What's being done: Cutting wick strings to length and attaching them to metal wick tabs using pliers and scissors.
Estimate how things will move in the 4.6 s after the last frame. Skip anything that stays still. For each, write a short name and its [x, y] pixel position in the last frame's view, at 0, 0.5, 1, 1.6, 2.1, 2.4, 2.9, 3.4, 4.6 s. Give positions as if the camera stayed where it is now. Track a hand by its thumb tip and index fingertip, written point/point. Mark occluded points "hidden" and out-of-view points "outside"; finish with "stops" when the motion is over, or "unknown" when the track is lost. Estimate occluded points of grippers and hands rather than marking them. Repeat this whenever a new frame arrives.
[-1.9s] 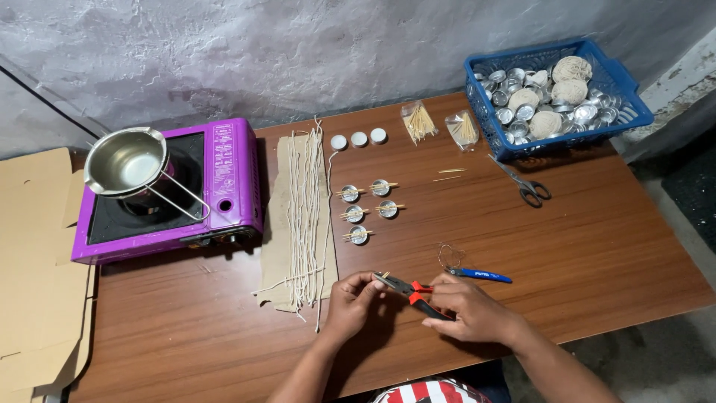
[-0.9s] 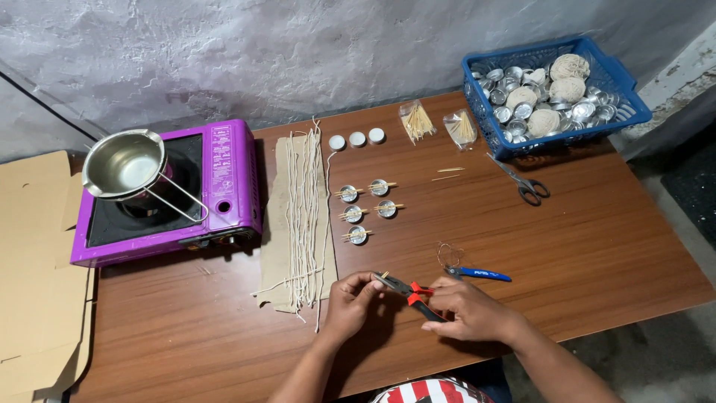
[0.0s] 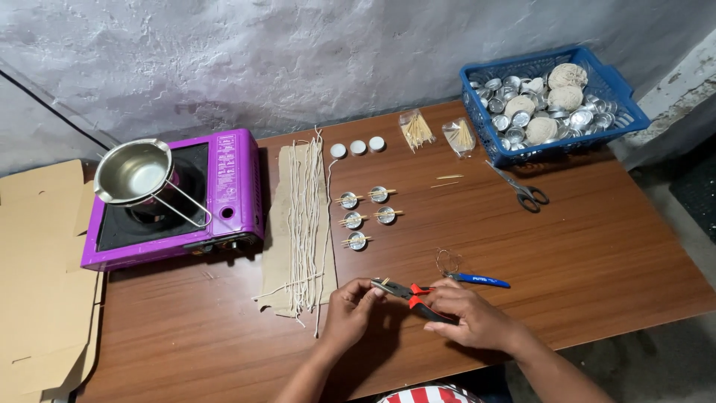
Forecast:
red-handled long-nose pliers: [412, 296] [413, 301] [419, 307] [423, 314] [422, 317] [421, 314] [422, 319] [419, 308] [416, 302]
toothpick-pair wick holder: [383, 284] [384, 288] [390, 303] [391, 320] [391, 320] [389, 320] [392, 320] [388, 301] [387, 287]
left hand: [380, 289]/[383, 293] [382, 292]/[386, 299] [391, 313]/[393, 310] [390, 326]/[390, 328] [388, 329]/[391, 328] [389, 326]/[390, 327] [389, 330]/[391, 329] [388, 312]/[387, 311] [386, 291]/[387, 291]
right hand: [427, 327]/[421, 315] [429, 338]/[419, 318] [436, 343]/[448, 327] [442, 348]/[460, 330] [440, 347]/[456, 333] [442, 352]/[459, 334] [441, 351]/[456, 335] [437, 346]/[441, 330] [426, 338]/[437, 333]

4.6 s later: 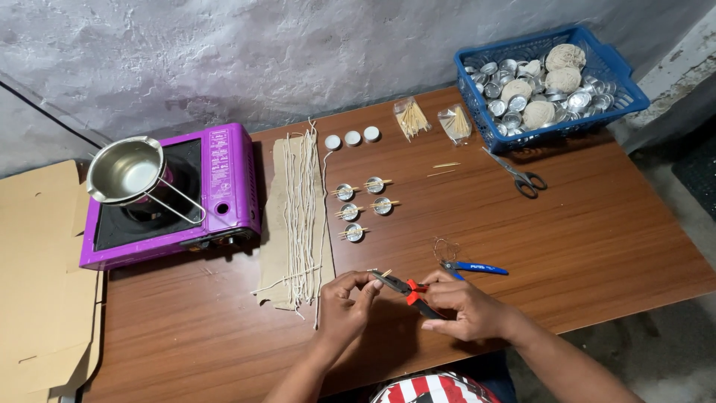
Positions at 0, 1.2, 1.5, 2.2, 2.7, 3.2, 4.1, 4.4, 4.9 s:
red-handled long-nose pliers: [411, 292] [405, 299] [404, 295] [405, 294] [405, 295] [404, 294] [404, 293] [404, 292] [447, 225]
toothpick-pair wick holder: [381, 278] [378, 272] [379, 272] [379, 270] [379, 271] [378, 272] [377, 272] [378, 274] [367, 272]
left hand: [380, 282]/[382, 282] [370, 278]/[370, 280] [369, 277]/[371, 281] [370, 276]/[371, 280] [372, 276]/[371, 279] [369, 277]/[369, 283] [369, 278]/[370, 282] [371, 280]/[370, 283] [362, 279]/[361, 277]
right hand: [421, 327]/[432, 322] [416, 342]/[410, 326] [415, 340]/[406, 320] [418, 334]/[416, 325] [418, 332]/[423, 331] [416, 337]/[418, 326] [421, 332]/[426, 326] [422, 322]/[429, 322] [456, 255]/[468, 256]

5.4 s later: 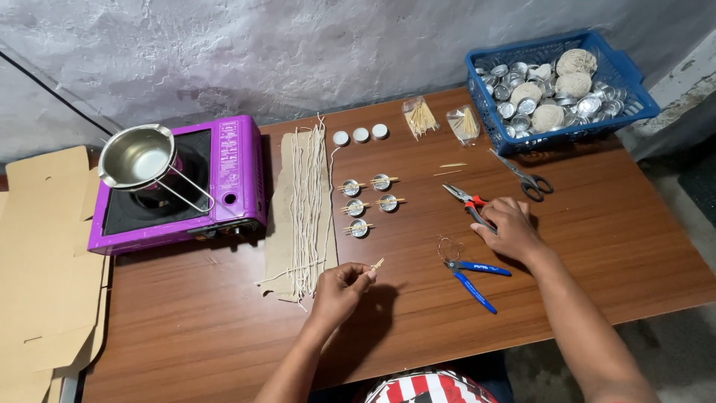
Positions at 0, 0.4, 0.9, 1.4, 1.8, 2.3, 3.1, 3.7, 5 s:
toothpick-pair wick holder: [376, 266] [378, 265] [382, 263] [382, 266] [388, 261] [389, 257] [390, 266] [393, 268] [397, 275]
left hand: [374, 274]/[374, 273] [376, 275]/[373, 270] [378, 269]/[377, 262] [376, 273]/[374, 257] [373, 269]/[371, 267] [373, 262]/[371, 263] [380, 260]/[384, 255] [381, 262]/[384, 257] [381, 275]/[389, 275]
right hand: [477, 228]/[487, 225] [475, 231]/[488, 227] [415, 253]/[418, 252] [391, 267]/[394, 265] [395, 265]/[396, 261] [399, 265]/[393, 260] [397, 274]/[396, 271] [398, 275]/[398, 272] [402, 280]/[402, 278]

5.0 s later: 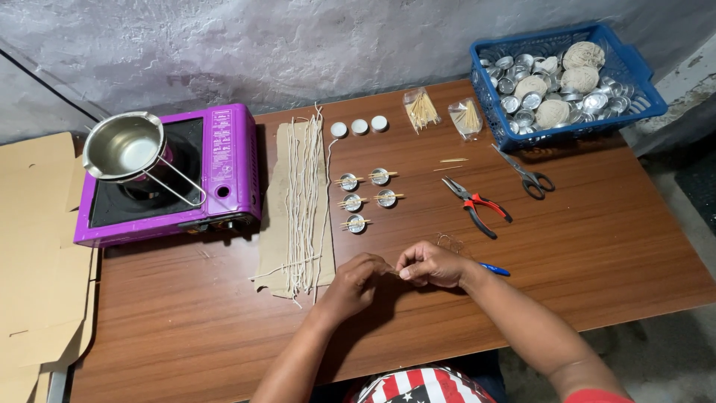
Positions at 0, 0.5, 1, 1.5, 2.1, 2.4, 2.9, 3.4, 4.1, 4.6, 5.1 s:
short cut wick piece: hidden hidden [389, 282] [389, 282] [387, 276] [390, 268] [387, 263] [384, 265] stops
left hand: [378, 273]/[387, 273] [386, 274]/[381, 265] [393, 281]/[373, 269] [396, 283]/[373, 273] [389, 278]/[379, 266] [379, 271]/[383, 258] [382, 266]/[381, 260] [377, 269]/[378, 270] [381, 271]/[381, 269] [378, 270]/[380, 272] [379, 275]/[380, 275]

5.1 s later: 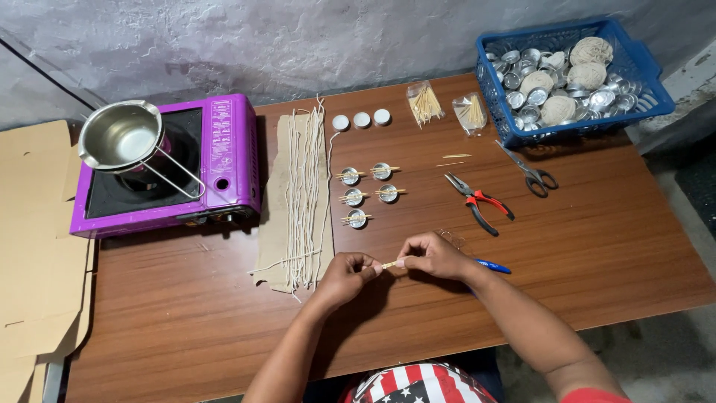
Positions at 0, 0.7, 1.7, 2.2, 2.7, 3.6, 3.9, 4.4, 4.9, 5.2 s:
aluminium tealight cup: hidden hidden hidden hidden hidden [448, 160] [401, 213] [392, 214] stops
left hand: [380, 271]/[381, 271] [371, 259]/[372, 262] stops
right hand: [401, 264]/[399, 263] [420, 229]/[419, 231] [511, 107]/[503, 111] [510, 92]/[499, 90] [509, 103]/[495, 102] [446, 175]/[441, 151] [400, 226]/[396, 201] [392, 228]/[396, 205] [404, 223]/[403, 220] [398, 258]/[397, 254]

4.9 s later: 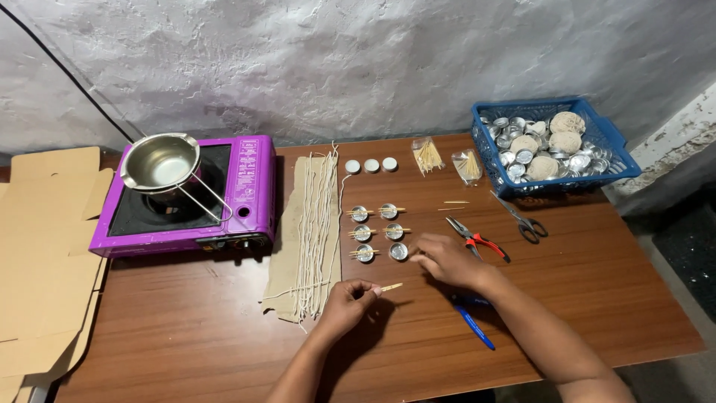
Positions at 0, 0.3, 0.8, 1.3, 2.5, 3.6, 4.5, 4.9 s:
toothpick-pair wick holder: [390, 288] [396, 291] [401, 251] stops
short cut wick piece: [388, 288] [394, 291] [399, 251] stops
black-handled scissors: [521, 222] [521, 222] [521, 222] [521, 222] [521, 222] [519, 223] [413, 322] [391, 330]
white wick string: [294, 288] [294, 288] [294, 288] [294, 288] [297, 289] [297, 287] [333, 311] [340, 313]
left hand: [381, 290]/[382, 294] [385, 292]/[387, 298] [388, 295]/[389, 292] [391, 300]/[393, 303] [292, 288]/[296, 281] [314, 290]/[314, 288] [353, 305]/[350, 299] [359, 307]/[359, 303]
right hand: [413, 258]/[412, 256] [406, 292]/[405, 288] [416, 252]/[414, 250] [411, 250]/[411, 249] [469, 262]/[463, 259] [529, 237]/[527, 219] [413, 342]/[409, 329] [390, 347]/[388, 340]

